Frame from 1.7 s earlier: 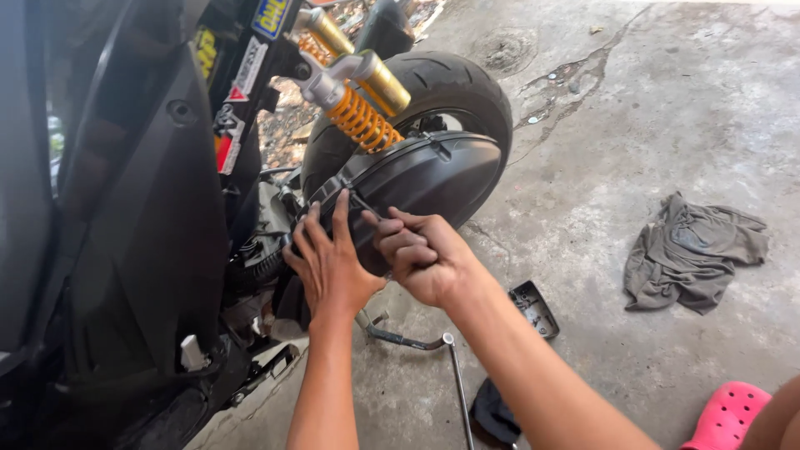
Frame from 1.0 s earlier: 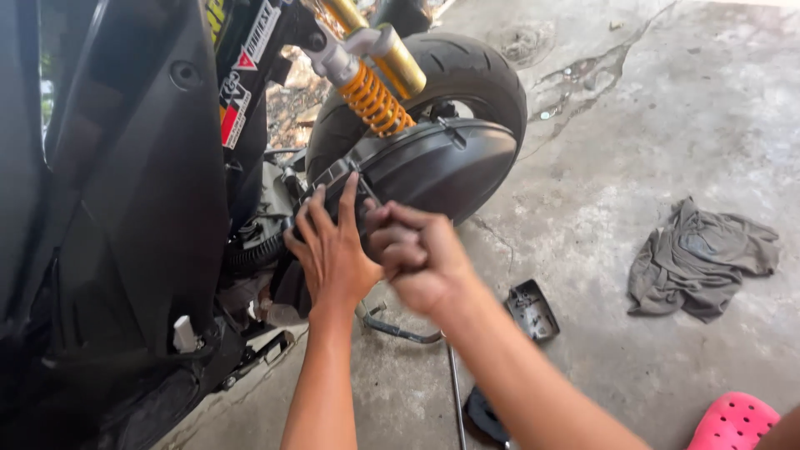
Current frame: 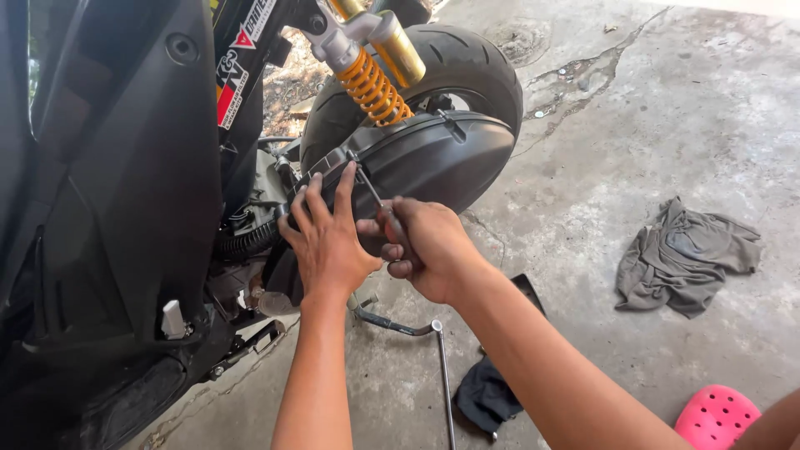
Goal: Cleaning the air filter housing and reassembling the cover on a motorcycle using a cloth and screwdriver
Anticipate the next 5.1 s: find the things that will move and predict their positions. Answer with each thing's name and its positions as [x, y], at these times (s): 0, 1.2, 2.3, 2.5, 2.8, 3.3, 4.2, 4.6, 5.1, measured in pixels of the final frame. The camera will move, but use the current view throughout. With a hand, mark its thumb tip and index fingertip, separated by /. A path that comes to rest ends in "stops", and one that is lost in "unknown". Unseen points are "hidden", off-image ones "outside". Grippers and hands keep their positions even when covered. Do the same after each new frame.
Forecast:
red-handled screwdriver: [388, 215] [460, 370] [470, 378] [471, 377] [471, 376] [480, 393] [471, 398] [425, 384] [398, 391]
black cloth: [486, 396] [496, 391] [506, 386] [505, 387] [505, 381] [491, 378] [482, 382] [429, 388] [390, 401]
left hand: [372, 260]/[349, 167] [456, 354]/[472, 361] [475, 358]/[490, 377] [485, 359]/[494, 372] [489, 360]/[492, 369] [481, 364]/[484, 363] [473, 372]/[471, 369] [412, 355]/[427, 360] [376, 365]/[391, 359]
right hand: [396, 201]/[376, 215] [497, 343]/[495, 344] [492, 343]/[496, 368] [497, 350]/[494, 366] [499, 343]/[492, 352] [517, 315]/[516, 310] [524, 298]/[523, 298] [425, 346]/[427, 343] [391, 366]/[395, 325]

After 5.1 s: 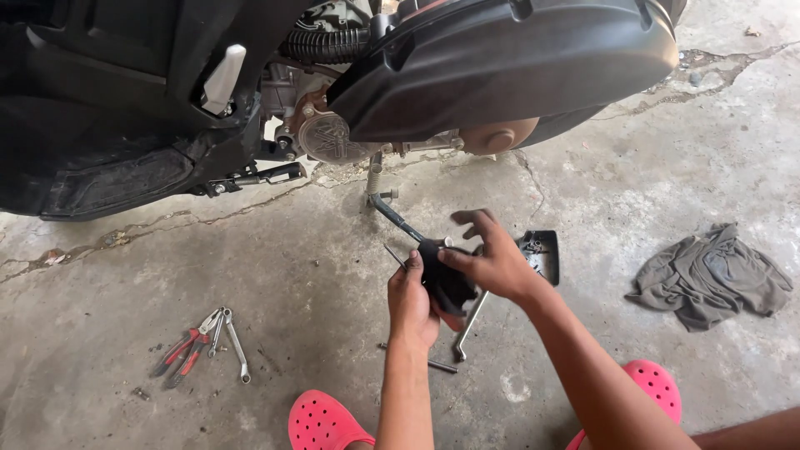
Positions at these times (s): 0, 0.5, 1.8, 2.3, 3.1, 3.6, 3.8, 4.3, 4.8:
red-handled screwdriver: [422, 288] [425, 300] [453, 314] [448, 313] [457, 312] [455, 306] [453, 312] [429, 315] [431, 315]
black cloth: [446, 278] [475, 251] [333, 105] [541, 100] [680, 16] [602, 114] [524, 124] [477, 138] [470, 145]
left hand: [413, 256]/[428, 258] [418, 263]/[433, 270] [447, 274]/[465, 285] [444, 272]/[461, 283] [453, 271]/[470, 283] [447, 266]/[465, 278] [446, 270]/[464, 284] [420, 272]/[440, 283] [424, 271]/[443, 282]
right hand: [440, 258]/[453, 227] [481, 224]/[482, 231] [360, 169]/[332, 147] [511, 153]/[504, 126] [663, 38]/[674, 21] [650, 90]/[608, 89] [559, 107]/[508, 102] [508, 112]/[474, 103] [492, 110]/[472, 112]

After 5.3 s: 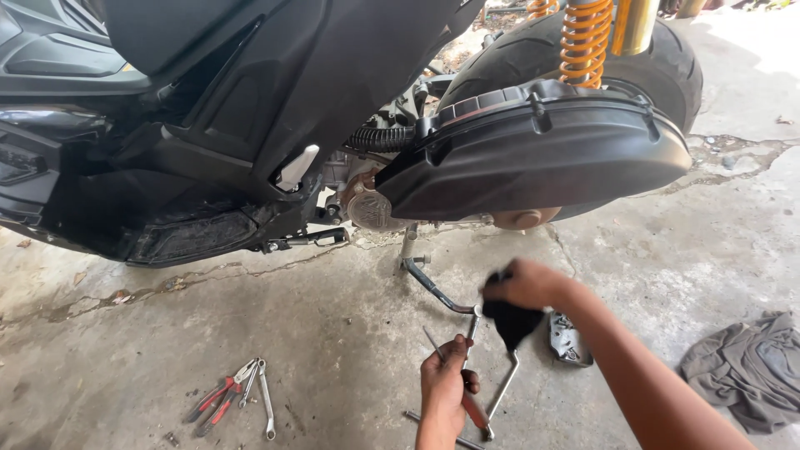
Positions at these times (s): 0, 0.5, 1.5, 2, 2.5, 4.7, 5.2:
red-handled screwdriver: [458, 385] [451, 384] [516, 395] [506, 396] [481, 364] hidden hidden
black cloth: [511, 312] [534, 431] [540, 448] [540, 448] [540, 448] hidden hidden
left hand: [461, 337]/[472, 348] [441, 348]/[457, 350] [453, 405]/[469, 411] [481, 416]/[478, 408] [475, 349]/[489, 355] unknown
right hand: [489, 294]/[499, 299] [518, 419]/[533, 415] [522, 416]/[526, 429] [508, 411]/[509, 424] [482, 384]/[484, 397] unknown

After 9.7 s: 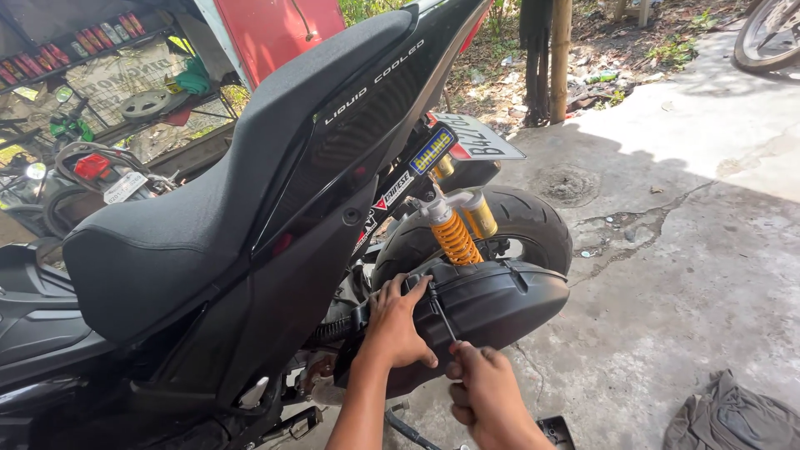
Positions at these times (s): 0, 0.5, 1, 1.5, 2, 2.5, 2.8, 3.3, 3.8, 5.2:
red-handled screwdriver: [458, 346] [454, 351] [469, 341] [458, 376] outside outside outside stops
left hand: [430, 366]/[426, 278] [427, 365]/[426, 274] [427, 359]/[423, 274] [437, 337]/[426, 294] outside outside outside outside outside outside
right hand: [464, 346]/[455, 351] [456, 356]/[455, 384] [470, 324]/[466, 335] [468, 353]/[462, 374] outside outside outside outside outside outside/[552, 440]

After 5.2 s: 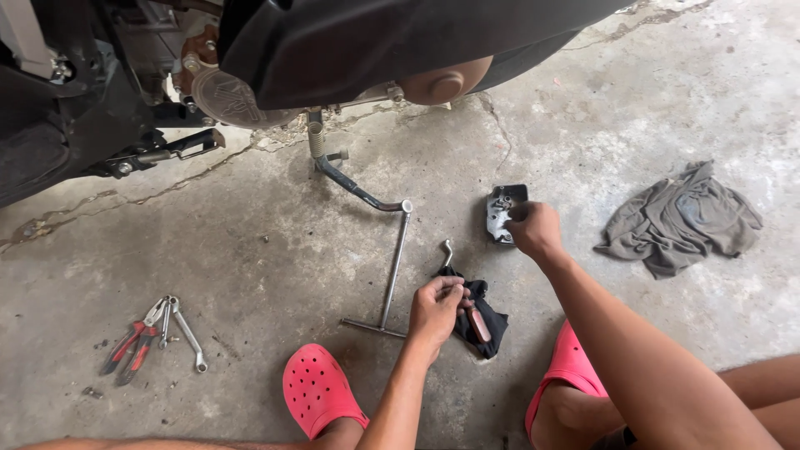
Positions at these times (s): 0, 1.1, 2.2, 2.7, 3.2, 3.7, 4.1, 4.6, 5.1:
red-handled screwdriver: [474, 315] [474, 315] [474, 315] [474, 315] [474, 315] [474, 315] [473, 310] [463, 279] [363, 221]
small screw: hidden hidden [419, 150] [342, 26] [333, 41] [447, 230] [420, 215] [376, 190] [312, 155]
left hand: [458, 288]/[464, 283] [439, 286]/[442, 286] [410, 149]/[420, 144] [324, 20]/[329, 10] [334, 42]/[345, 29] [439, 217]/[445, 216] [439, 281]/[444, 283] [409, 261]/[415, 262] [308, 162]/[317, 156]
right hand: [507, 226]/[507, 216] [451, 304]/[458, 301] [425, 140]/[420, 136] [341, 32]/[341, 8] [327, 62]/[322, 45] [450, 227]/[442, 227] [475, 318]/[482, 313] [462, 283]/[460, 277] [374, 266]/[356, 206]

